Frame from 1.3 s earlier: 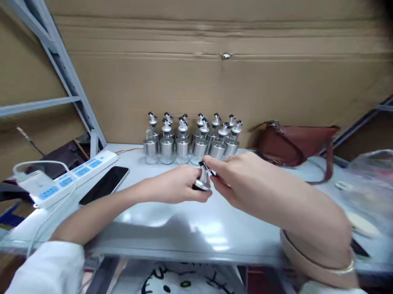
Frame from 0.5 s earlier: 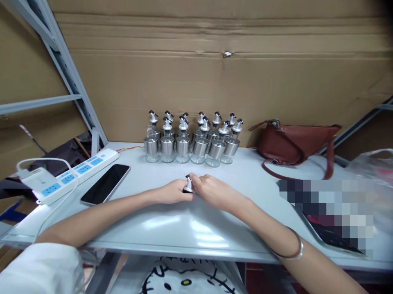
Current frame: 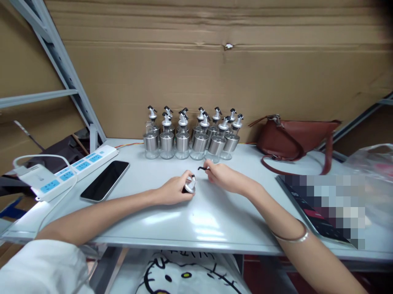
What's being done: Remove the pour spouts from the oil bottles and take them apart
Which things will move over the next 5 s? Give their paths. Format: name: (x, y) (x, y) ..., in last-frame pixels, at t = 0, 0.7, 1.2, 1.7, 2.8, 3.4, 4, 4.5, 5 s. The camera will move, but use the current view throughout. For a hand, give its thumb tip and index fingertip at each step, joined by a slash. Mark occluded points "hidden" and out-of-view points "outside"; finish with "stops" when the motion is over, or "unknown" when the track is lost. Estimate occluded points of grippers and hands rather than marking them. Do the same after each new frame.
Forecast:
silver pour spout: (190, 185) (193, 182) (190, 178) (190, 180) (188, 178) (188, 179) (188, 179) (190, 184) (196, 178)
small black spout cap: (193, 176) (197, 174) (194, 174) hidden hidden (213, 188) stops
black rubber stopper: (185, 189) hidden hidden hidden hidden hidden hidden hidden (192, 180)
left hand: (193, 195)/(193, 184) (196, 190)/(195, 186) (192, 183)/(192, 184) (193, 178)/(190, 187) (194, 182)/(193, 182) (195, 183)/(192, 183) (196, 183)/(193, 183) (199, 194)/(189, 179) (192, 183)/(192, 180)
right hand: (208, 172)/(204, 173) (212, 172)/(208, 173) (210, 169)/(205, 173) (195, 177)/(194, 179) (202, 174)/(203, 183) (216, 181)/(213, 180) (218, 189)/(214, 187) (195, 185)/(202, 190) (200, 171)/(205, 181)

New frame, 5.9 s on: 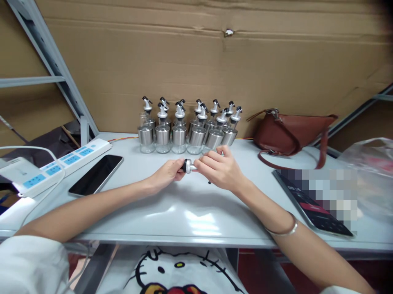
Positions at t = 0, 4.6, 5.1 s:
silver pour spout: (190, 167) (168, 179) (168, 179)
black rubber stopper: (184, 166) (174, 157) (174, 157)
left hand: (188, 156)/(178, 170) (163, 121)/(160, 106) (165, 123)/(169, 120)

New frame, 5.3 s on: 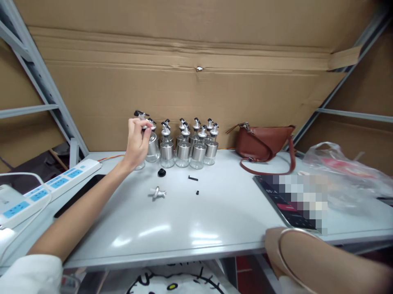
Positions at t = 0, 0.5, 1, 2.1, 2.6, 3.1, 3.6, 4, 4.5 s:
glass and steel oil bottle: (152, 147) (178, 212) (178, 224) (182, 232) (175, 226) (174, 228) (180, 217) (148, 159) (150, 157)
silver pour spout with black stopper: (142, 119) (183, 177) (181, 189) (181, 197) (177, 189) (178, 186) (199, 164) (203, 146) (203, 149)
black spout lever: (141, 113) (183, 166) (184, 179) (183, 185) (180, 178) (180, 173) (201, 151) (206, 149) (211, 148)
left hand: (150, 131)/(152, 129) (188, 190)/(170, 175) (184, 203)/(188, 189) (179, 212)/(196, 199) (178, 202)/(186, 198) (177, 200)/(185, 212) (185, 206)/(194, 206) (148, 130)/(151, 131) unknown

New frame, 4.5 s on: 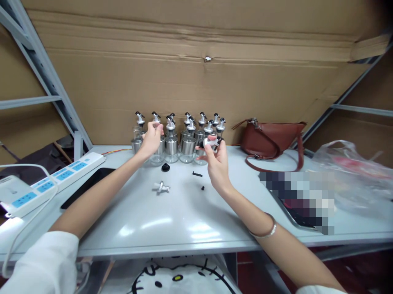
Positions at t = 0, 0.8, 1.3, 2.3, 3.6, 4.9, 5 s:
silver pour spout with black stopper: (210, 144) (196, 152) (180, 172) (173, 185) stops
black spout lever: (219, 142) (198, 155) (186, 163) (180, 177) (203, 171) (199, 173) hidden
right hand: (206, 143)/(208, 140) (199, 147)/(193, 146) (181, 169)/(180, 159) (176, 190)/(175, 172) (207, 169)/(203, 172) (194, 165)/(190, 163) (190, 165)/(182, 161)

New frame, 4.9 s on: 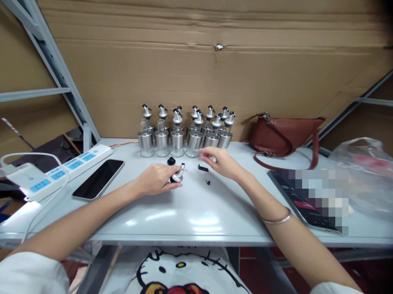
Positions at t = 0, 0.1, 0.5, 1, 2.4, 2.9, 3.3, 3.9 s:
silver pour spout with black stopper: (177, 176) (178, 176) (181, 179) (178, 177) (182, 172) (182, 171) (177, 168) (177, 166)
left hand: (181, 185)/(178, 174) (181, 186)/(179, 174) (182, 191)/(181, 181) (181, 184)/(179, 178) (180, 168)/(176, 182) (184, 178)/(177, 169) (176, 171)/(176, 164) (175, 169)/(177, 160)
right hand: (201, 159)/(197, 157) (197, 159)/(189, 155) (190, 168)/(185, 174) (185, 173)/(197, 183) (194, 164)/(199, 177) (193, 163)/(201, 176) (188, 167)/(194, 179) (187, 170)/(187, 176)

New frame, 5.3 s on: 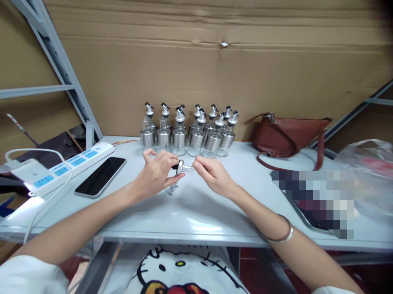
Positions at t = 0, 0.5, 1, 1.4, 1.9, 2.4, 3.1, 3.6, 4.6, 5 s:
silver pour spout with black stopper: (182, 167) (184, 169) (183, 177) (188, 173) (194, 181) (197, 186) (200, 192) (197, 185) (185, 181) (185, 181)
left hand: (182, 171)/(178, 165) (182, 173)/(182, 160) (184, 185)/(185, 171) (189, 180)/(184, 173) (184, 175)/(182, 170) (189, 185)/(178, 190) (189, 187)/(177, 196) (186, 186)/(183, 183) (190, 189)/(187, 187) (192, 193)/(187, 185)
right hand: (192, 162)/(203, 174) (192, 161)/(203, 177) (194, 183)/(193, 177) (190, 186)/(193, 171) (201, 187)/(191, 181) (190, 201)/(191, 190) (192, 194)/(196, 193) (190, 190)/(190, 184) (194, 177)/(196, 185) (195, 176)/(198, 187)

